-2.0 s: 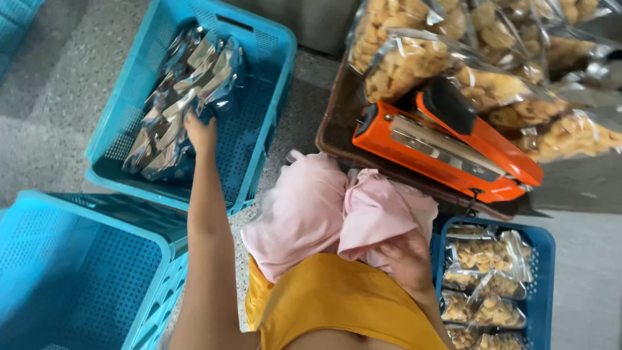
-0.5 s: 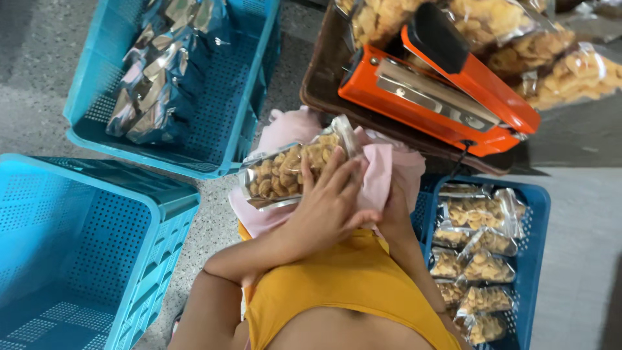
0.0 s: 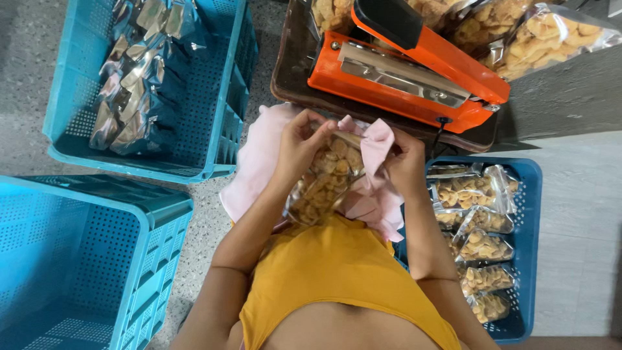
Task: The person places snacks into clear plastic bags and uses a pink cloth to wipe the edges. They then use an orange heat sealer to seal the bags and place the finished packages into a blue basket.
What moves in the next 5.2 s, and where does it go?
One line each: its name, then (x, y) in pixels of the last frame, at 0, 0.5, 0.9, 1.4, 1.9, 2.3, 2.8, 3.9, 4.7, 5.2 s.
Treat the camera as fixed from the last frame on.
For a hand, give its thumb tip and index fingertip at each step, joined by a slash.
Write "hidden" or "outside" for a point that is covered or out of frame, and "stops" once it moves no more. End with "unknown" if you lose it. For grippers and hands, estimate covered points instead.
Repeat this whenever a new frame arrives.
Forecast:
pink cloth: (376, 165) (356, 141) (364, 138) (352, 127) (352, 130) (347, 138) (394, 145) (366, 133) (374, 149) (369, 158)
clear and foil snack bag: (326, 178) (319, 177) (319, 177) (322, 177) (322, 176) (322, 180) (336, 168) (326, 174) (350, 162) (332, 120)
left hand: (334, 124)/(328, 124) (330, 133)/(325, 125) (332, 133)/(329, 129) (326, 139)/(333, 124) (320, 134)/(330, 125) (324, 136)/(331, 127) (325, 124)/(327, 125) (326, 129)/(333, 122) (355, 172)/(344, 131) (327, 161)/(333, 132)
right hand: (377, 146)/(374, 133) (344, 156)/(350, 128) (339, 164)/(364, 109) (348, 135)/(351, 117) (345, 155)/(350, 124) (336, 165)/(346, 133) (378, 138)/(391, 123) (352, 149)/(364, 137) (355, 168)/(372, 137) (334, 183)/(362, 149)

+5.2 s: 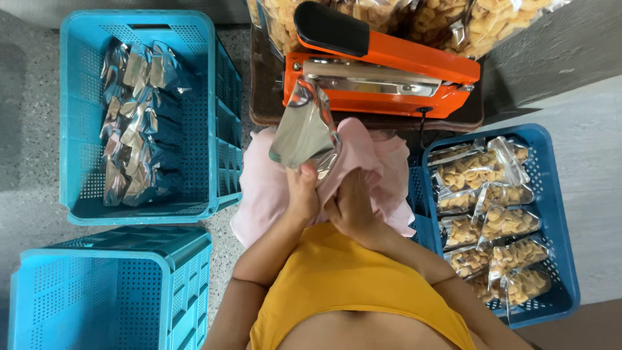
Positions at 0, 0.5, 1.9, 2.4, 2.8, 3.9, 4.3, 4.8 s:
pink cloth: (352, 157) (342, 158) (311, 181) (343, 182) (352, 182) (377, 180) (377, 180) (361, 177)
clear and foil snack bag: (306, 131) (259, 129) (263, 157) (321, 162) (313, 151) (460, 4) outside outside
left hand: (309, 171)/(313, 141) (234, 182)/(268, 133) (262, 191)/(238, 140) (318, 212)/(302, 153) (302, 192)/(288, 114) outside (438, 9)/outside (389, 178)/(371, 152)
right hand: (324, 190)/(341, 151) (308, 201)/(328, 148) (290, 198)/(285, 180) (318, 189)/(314, 174) (343, 212)/(336, 201) (464, 24)/(486, 4) (478, 31)/(503, 1) (386, 197)/(384, 198)

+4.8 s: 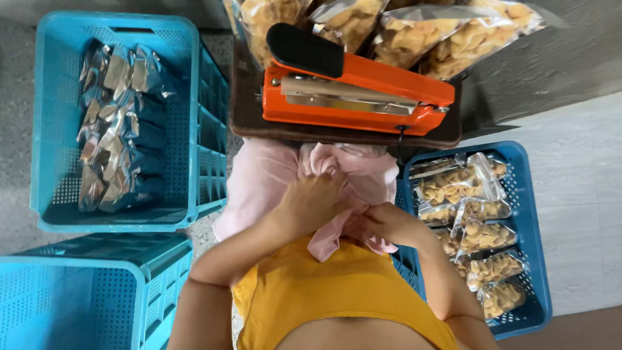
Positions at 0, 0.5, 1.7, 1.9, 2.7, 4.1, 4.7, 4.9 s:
pink cloth: (330, 202) (286, 196) (275, 183) (264, 185) (343, 179) (326, 164) (329, 166) (315, 182)
clear and foil snack bag: (124, 190) (124, 190) (120, 202) (115, 192) (284, 205) (285, 212) (283, 208) (282, 217)
left hand: (357, 205)/(340, 178) (282, 177)/(282, 162) (137, 185)/(119, 198) (131, 195)/(106, 201) (280, 155)/(281, 157) (289, 165)/(297, 154) (281, 171)/(289, 160) (289, 174)/(297, 162)
right hand: (358, 220)/(357, 220) (326, 209)/(313, 200) (277, 171)/(275, 162) (270, 184)/(265, 176) (333, 176)/(330, 165) (308, 170)/(305, 158) (311, 167)/(308, 154) (300, 183)/(297, 168)

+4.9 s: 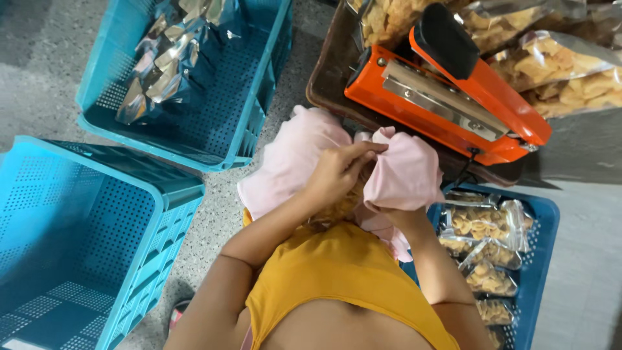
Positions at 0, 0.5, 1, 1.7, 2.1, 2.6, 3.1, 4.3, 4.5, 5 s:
pink cloth: (403, 173) (426, 172) (408, 165) (398, 160) (409, 154) (375, 148) (370, 146) (372, 151) (362, 171) (369, 175)
clear and foil snack bag: (345, 194) (356, 188) (345, 198) (322, 175) (360, 134) (341, 126) (330, 118) (343, 137) (325, 126) (340, 127)
left hand: (369, 156)/(381, 147) (366, 161)/(371, 151) (363, 169)/(371, 163) (325, 131)/(329, 126) (363, 164)/(345, 122) (344, 159)/(334, 123) (327, 158)/(316, 123) (343, 172)/(339, 136) (322, 153)/(310, 122) (339, 163)/(323, 126)
right hand: (378, 168)/(380, 153) (410, 174)/(413, 157) (380, 171)/(381, 153) (379, 169)/(370, 146) (397, 135)/(395, 132) (342, 150)/(355, 135) (345, 148)/(353, 131) (359, 163)/(363, 141) (341, 170)/(343, 149) (347, 183)/(344, 162)

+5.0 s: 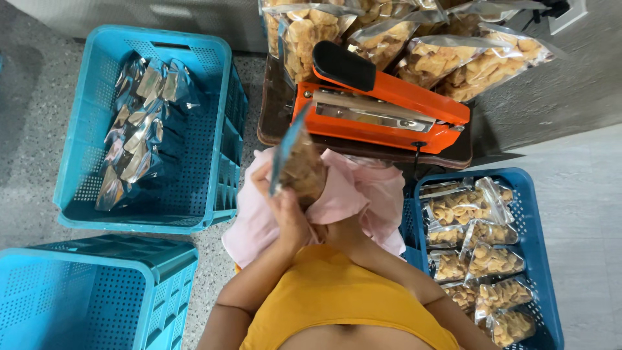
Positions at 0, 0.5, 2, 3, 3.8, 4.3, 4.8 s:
pink cloth: (338, 194) (372, 218) (372, 218) (362, 193) (351, 188) (331, 171) (323, 177)
clear and foil snack bag: (296, 160) (376, 173) (519, 64) (486, 66) stops
clear and foil snack bag: (142, 165) (142, 165) (142, 165) (142, 165) (142, 165) (147, 131) (146, 148)
left hand: (289, 192)/(272, 165) (354, 186)/(356, 149) (499, 69)/(530, 24) (354, 198)/(363, 171) (198, 144)/(193, 137) (162, 129)/(114, 125) (157, 148)/(147, 152)
right hand: (315, 208)/(307, 190) (411, 222)/(410, 199) (485, 92)/(524, 57) (375, 248)/(365, 241) (339, 185)/(339, 174) (321, 181)/(320, 167) (308, 166)/(306, 150)

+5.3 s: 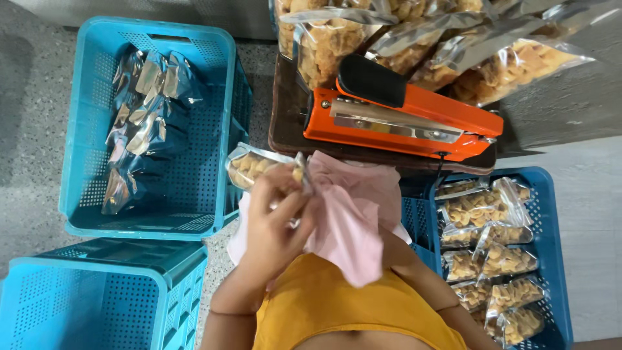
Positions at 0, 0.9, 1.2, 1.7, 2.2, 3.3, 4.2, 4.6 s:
pink cloth: (345, 228) (394, 208) (379, 186) (375, 185) (377, 181) (365, 183) (396, 176) (362, 203)
clear and foil snack bag: (264, 170) (344, 226) (338, 230) (345, 233) (344, 233) (335, 226) (355, 200) (326, 177)
left hand: (315, 207)/(307, 198) (346, 190)/(347, 182) (340, 203)/(343, 185) (347, 192)/(352, 181) (349, 194)/(358, 180) (315, 197)/(324, 190) (313, 162)/(314, 153) (330, 191)/(314, 155)
right hand: (332, 231)/(323, 210) (369, 215)/(374, 191) (355, 209)/(364, 182) (357, 220)/(361, 186) (368, 211)/(369, 187) (366, 207)/(367, 189) (379, 186)/(374, 161) (356, 211)/(355, 180)

